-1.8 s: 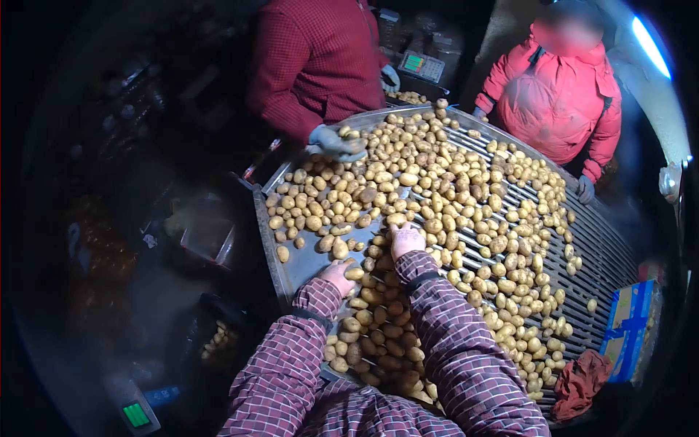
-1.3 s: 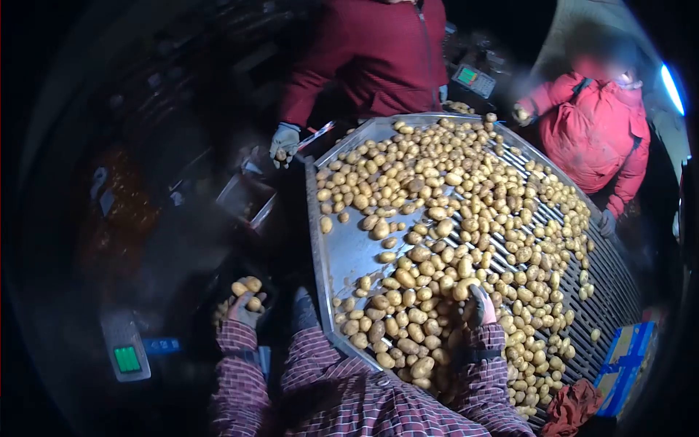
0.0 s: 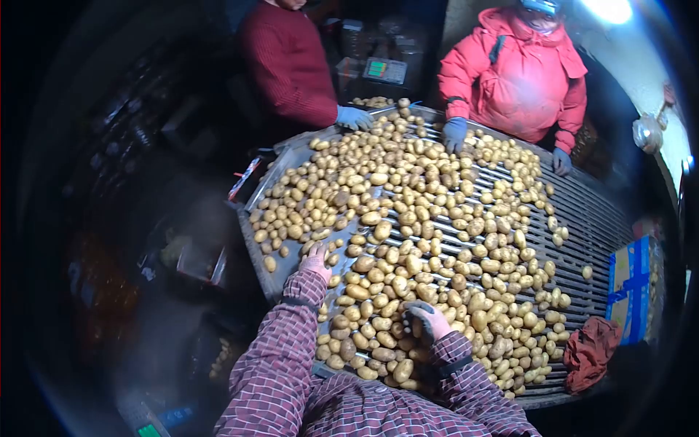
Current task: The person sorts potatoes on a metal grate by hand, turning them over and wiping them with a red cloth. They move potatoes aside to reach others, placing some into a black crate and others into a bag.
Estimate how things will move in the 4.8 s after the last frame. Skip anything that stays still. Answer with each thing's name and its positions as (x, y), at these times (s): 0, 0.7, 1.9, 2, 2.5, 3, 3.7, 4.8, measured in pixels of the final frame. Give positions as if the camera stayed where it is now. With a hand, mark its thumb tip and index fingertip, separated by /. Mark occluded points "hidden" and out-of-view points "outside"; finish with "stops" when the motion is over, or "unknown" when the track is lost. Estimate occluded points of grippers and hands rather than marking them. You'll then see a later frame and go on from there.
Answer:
oblong yellow potato: (310, 248) (227, 326) (347, 273) (336, 280) (203, 254) hidden hidden hidden
tan potato: hidden hidden (377, 287) (352, 282) (196, 255) hidden hidden hidden
dark brown potato: (341, 199) (341, 199) (341, 199) (341, 199) (341, 199) (340, 199) hidden (318, 350)
left hand: (327, 271)/(322, 247) (215, 326)/(220, 320) (344, 276)/(354, 267) (331, 281)/(345, 276) (196, 258)/(206, 254) (341, 211)/(331, 196) (398, 242)/(392, 224) (288, 330)/(301, 337)
right hand: (412, 310)/(405, 307) (406, 302)/(400, 302) (388, 283)/(385, 272) (385, 279)/(375, 272) (429, 299)/(424, 294) (418, 316)/(426, 288) (405, 223)/(410, 209) (414, 279)/(405, 265)

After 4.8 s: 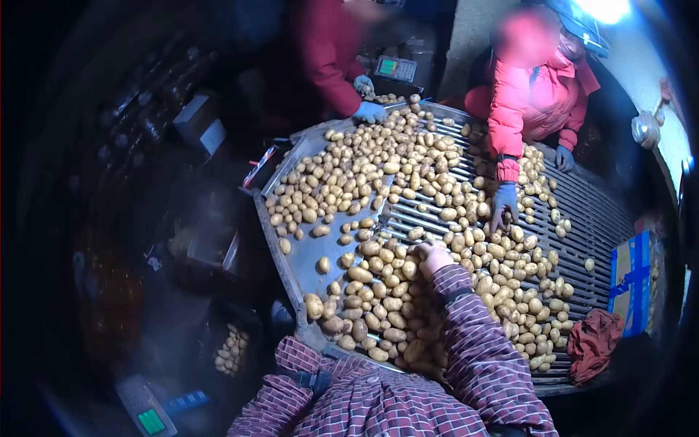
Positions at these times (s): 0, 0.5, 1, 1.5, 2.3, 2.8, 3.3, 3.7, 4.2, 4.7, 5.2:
dark brown potato: (333, 324) (287, 347) (226, 347) hidden hidden hidden hidden hidden hidden hidden hidden
large yellow potato: (313, 307) (271, 333) (217, 330) hidden hidden hidden hidden hidden hidden hidden hidden
handful of brownish potatoes: hidden hidden hidden hidden hidden (343, 267) (354, 332) (327, 320) (242, 355) (223, 330) hidden
handful of yellow potatoes: hidden hidden hidden hidden (455, 287) (432, 313) (449, 308) (422, 293) (376, 292) hidden hidden
left hand: (306, 303)/(317, 311) (257, 333)/(273, 331) (223, 351)/(229, 345) (364, 282)/(358, 261) (370, 259)/(378, 239) (345, 278)/(346, 256) (354, 346)/(359, 323) (331, 331)/(328, 314) (231, 349)/(235, 344) (244, 324)/(240, 317) (382, 297)/(380, 277)
right hand: (425, 260)/(416, 247) (403, 274)/(403, 261) (266, 321)/(267, 298) (393, 361)/(389, 346) (455, 288)/(450, 278) (428, 317)/(436, 309) (437, 317)/(445, 301) (419, 300)/(425, 284) (384, 274)/(366, 277) (331, 351)/(328, 338) (424, 336)/(426, 326)

